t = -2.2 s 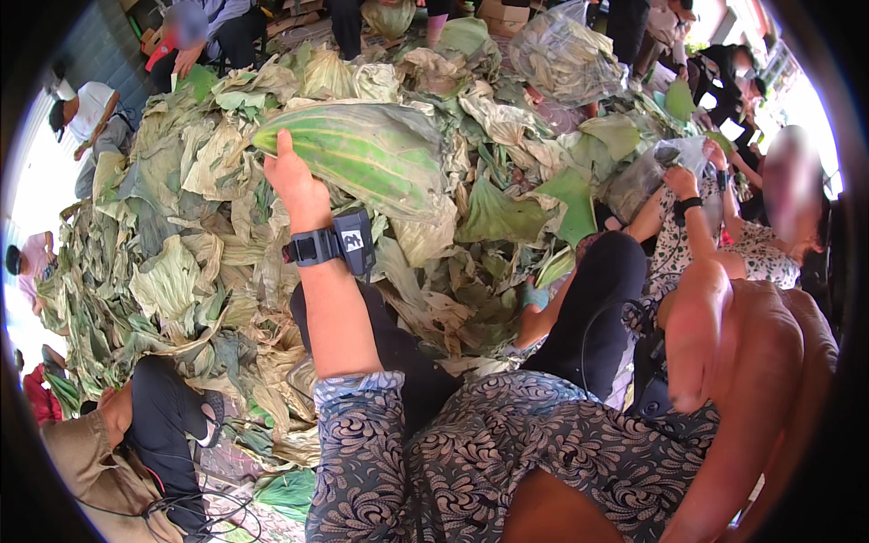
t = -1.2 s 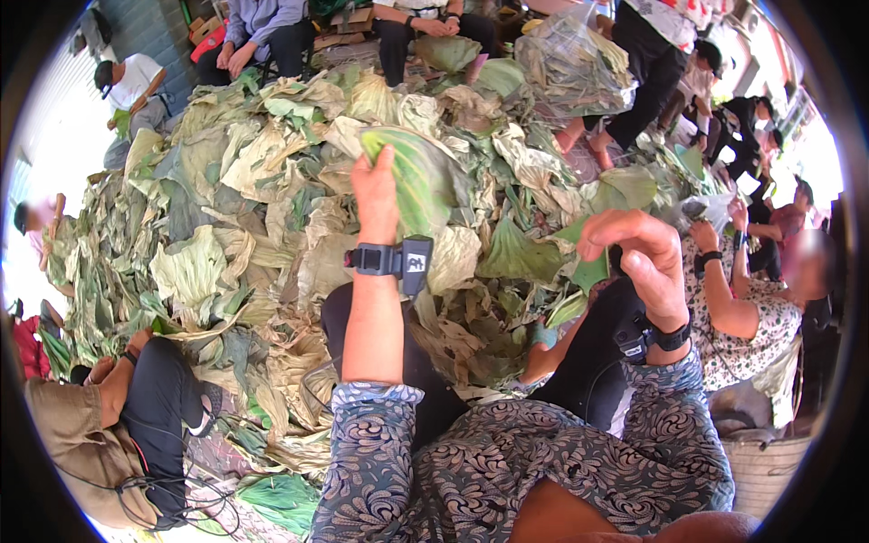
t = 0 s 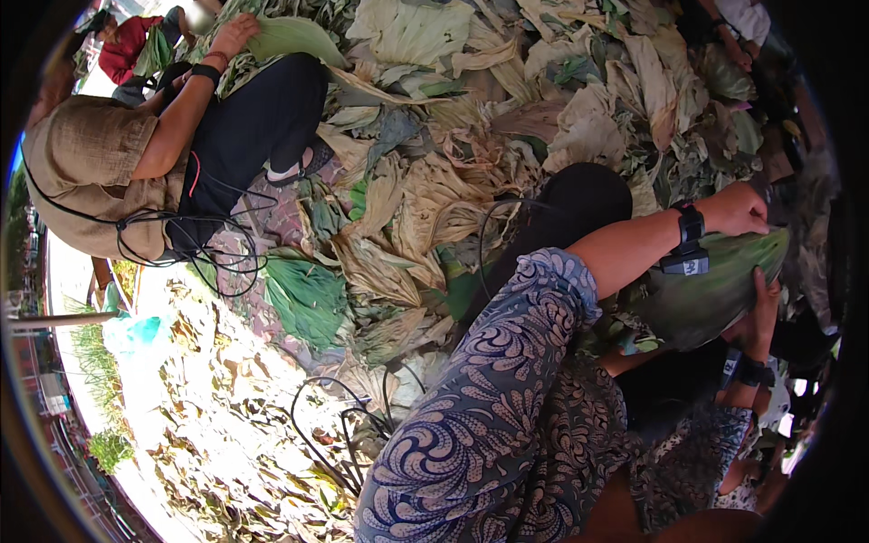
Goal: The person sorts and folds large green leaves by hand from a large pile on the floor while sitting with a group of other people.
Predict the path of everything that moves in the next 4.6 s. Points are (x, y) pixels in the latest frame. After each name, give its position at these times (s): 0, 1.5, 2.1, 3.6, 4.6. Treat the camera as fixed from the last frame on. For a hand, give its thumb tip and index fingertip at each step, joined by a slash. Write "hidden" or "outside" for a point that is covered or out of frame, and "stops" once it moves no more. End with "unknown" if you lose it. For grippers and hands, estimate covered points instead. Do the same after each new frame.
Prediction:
large green leaf with grey edges: (713, 288) (767, 306) (767, 297) (766, 318) (762, 320)
left hand: (761, 234)/(757, 226) (603, 223)/(604, 174) (611, 223)/(623, 210) (587, 229)/(562, 227) (600, 246)/(590, 247)
right hand: (757, 268)/(751, 259) (758, 338)/(772, 338) (785, 343)/(788, 324) (776, 388)/(785, 368) (771, 398)/(779, 378)

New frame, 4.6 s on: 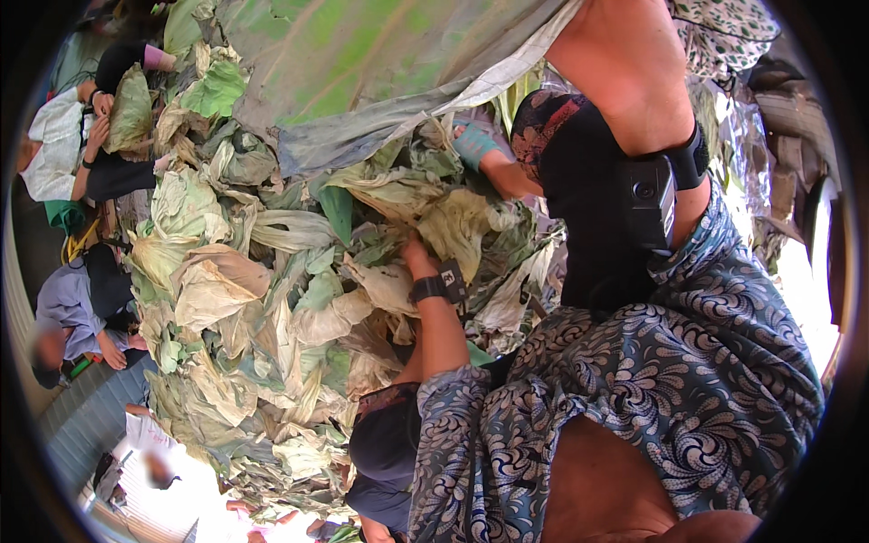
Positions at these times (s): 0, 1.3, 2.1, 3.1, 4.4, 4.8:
large green leaf with grey edges: (387, 61) (416, 92) (439, 98) outside (398, 17) (417, 20)
left hand: (407, 225)/(412, 222) (453, 261)/(425, 247) (467, 247)/(418, 240) (413, 125)/(399, 134) (451, 183)/(427, 168) (317, 253)/(310, 273)

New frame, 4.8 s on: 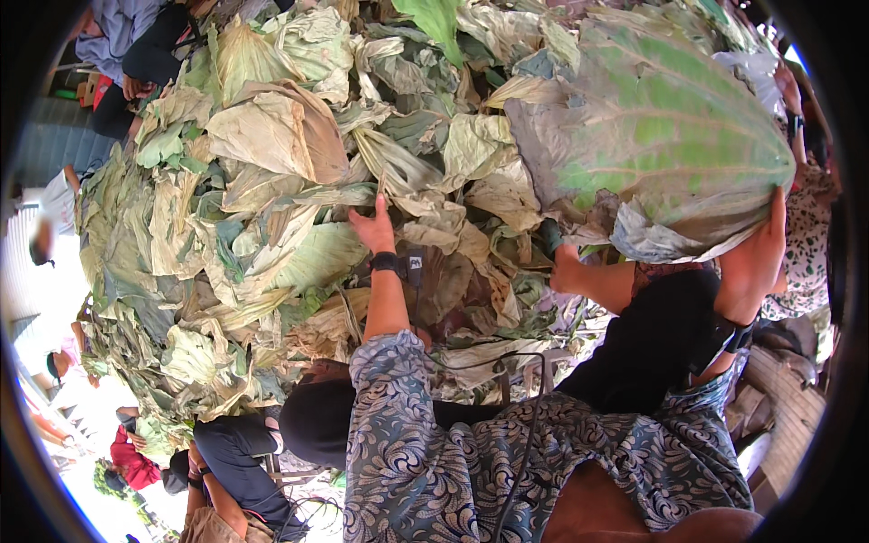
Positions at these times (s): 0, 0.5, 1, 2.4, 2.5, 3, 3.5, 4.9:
large green leaf with grey edges: (659, 143) (677, 147) (675, 152) (526, 189) (530, 210) (452, 316) stops
bunch of green and yellowish leaves: hidden hidden hidden (378, 124) (398, 125) (431, 115) (501, 187) (501, 157)
left hand: (381, 195)/(352, 204) (563, 160)/(556, 154) (385, 222)/(369, 203) (290, 122)/(299, 100) (307, 103)/(315, 86) (370, 84)/(373, 71) (470, 104)/(481, 98) (418, 121)/(410, 115)
right hand: (776, 194)/(756, 167) (777, 190)/(756, 167) (780, 201)/(759, 175) (606, 168)/(582, 141) (579, 209)/(559, 183) (528, 89)/(500, 37) (554, 122)/(520, 96) (519, 113)/(514, 81)

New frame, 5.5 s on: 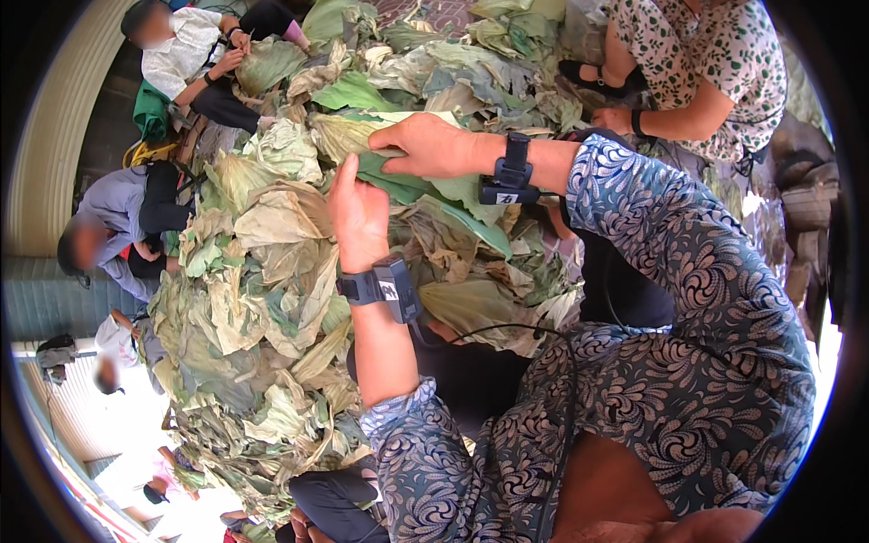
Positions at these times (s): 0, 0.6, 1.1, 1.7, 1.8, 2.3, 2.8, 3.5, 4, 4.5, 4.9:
bunch of green and yellowish leaves: (414, 179) (411, 152) (420, 145) (363, 174) (389, 185) (430, 165) (430, 108) (409, 94) (469, 73) (498, 51) (488, 47)
clump of dried tan leaves: hidden hidden hidden hidden hidden (396, 414) (396, 414) (396, 414) (396, 414) (396, 414) (409, 358)
left hand: (355, 157)/(356, 147) (341, 181)/(333, 162) (338, 182)/(337, 166) (309, 193)/(310, 179) (320, 200)/(320, 181) (374, 154)/(377, 139) (371, 119)/(373, 108) (346, 138)/(343, 134) (399, 86)/(390, 77) (401, 311)/(362, 317) (469, 370)/(425, 362)
right hand: (389, 170)/(384, 149) (414, 78)/(407, 66) (445, 80)/(431, 50) (472, 102)/(455, 94) (454, 154)/(441, 149) (410, 113)/(396, 101) (432, 57)/(418, 49) (433, 52)/(413, 32) (483, 44)/(468, 32) (543, 17)/(533, 5) (541, 31)/(527, 23)

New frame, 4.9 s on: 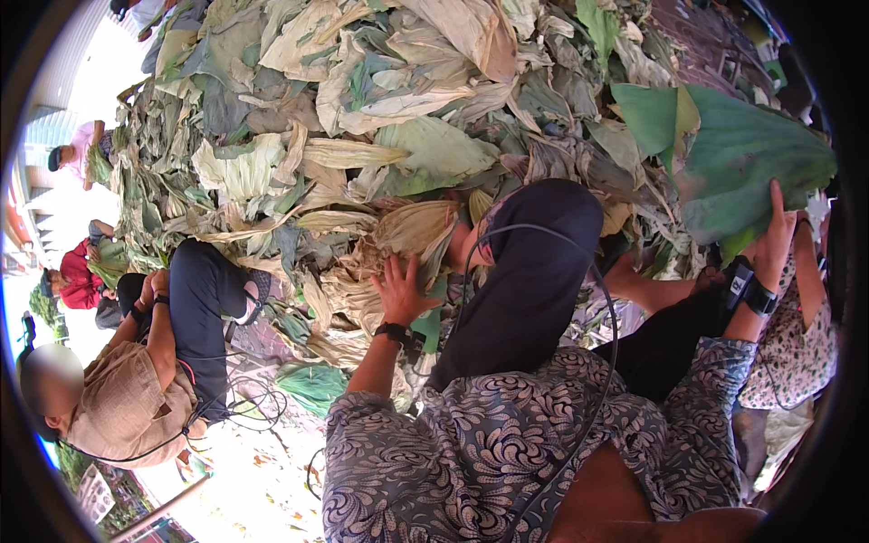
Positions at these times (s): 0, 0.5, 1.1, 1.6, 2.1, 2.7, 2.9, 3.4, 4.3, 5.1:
bunch of green and yellowish leaves: (733, 156) (728, 135) (703, 138) (692, 137) (699, 133) (688, 151) (688, 151) (687, 147) (668, 197) (658, 126)
broad green leaf with pale underside: (429, 319) (429, 319) (429, 321) (430, 316) (457, 258) (453, 233) (461, 239) (462, 233) (678, 60) (785, 83)
clump of dried tan leaves: (410, 238) (265, 162) hidden hidden hidden hidden hidden hidden hidden hidden
left hand: (435, 296)/(412, 254) (273, 174)/(257, 168) (450, 252)/(441, 236) (430, 289)/(429, 272) (430, 219)/(420, 208) (409, 208)/(406, 203) (421, 206)/(416, 202) (416, 198)/(411, 186) outside (627, 58)/(631, 42)
right hand: (764, 198)/(763, 183) (768, 161)/(766, 151) (749, 155)/(749, 144) (726, 151)/(721, 143) (738, 154)/(731, 142) (738, 160)/(731, 148) (737, 156)/(732, 148) (726, 155)/(725, 137) (680, 176)/(676, 145) (692, 130)/(697, 103)

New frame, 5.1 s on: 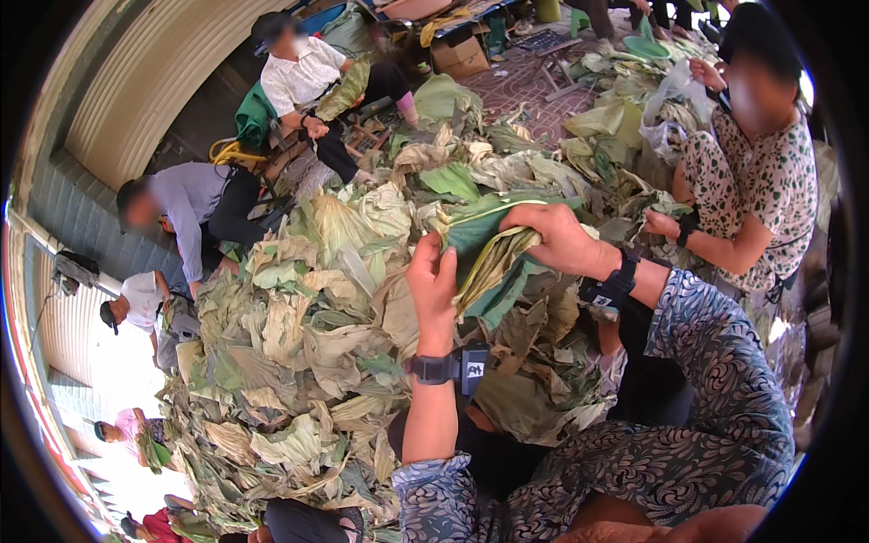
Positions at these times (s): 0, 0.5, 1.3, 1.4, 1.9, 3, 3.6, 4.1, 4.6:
bunch of green and yellowish leaves: (500, 271) (462, 272) (473, 273) (477, 269) (486, 278) (496, 303) (488, 291) (470, 285) (467, 285)
left hand: (450, 248)/(445, 231) (417, 264)/(411, 253) (423, 264)/(413, 250) (448, 266)/(422, 243) (439, 262)/(414, 241) (457, 276)/(428, 242) (470, 286)/(445, 244) (455, 276)/(444, 249) (450, 274)/(443, 259)
right hand: (525, 245)/(509, 227) (475, 229)/(455, 202) (483, 234)/(476, 212) (490, 228)/(484, 207) (499, 240)/(495, 224) (494, 272)/(496, 243) (500, 266)/(482, 250) (497, 272)/(475, 249) (486, 275)/(480, 263)

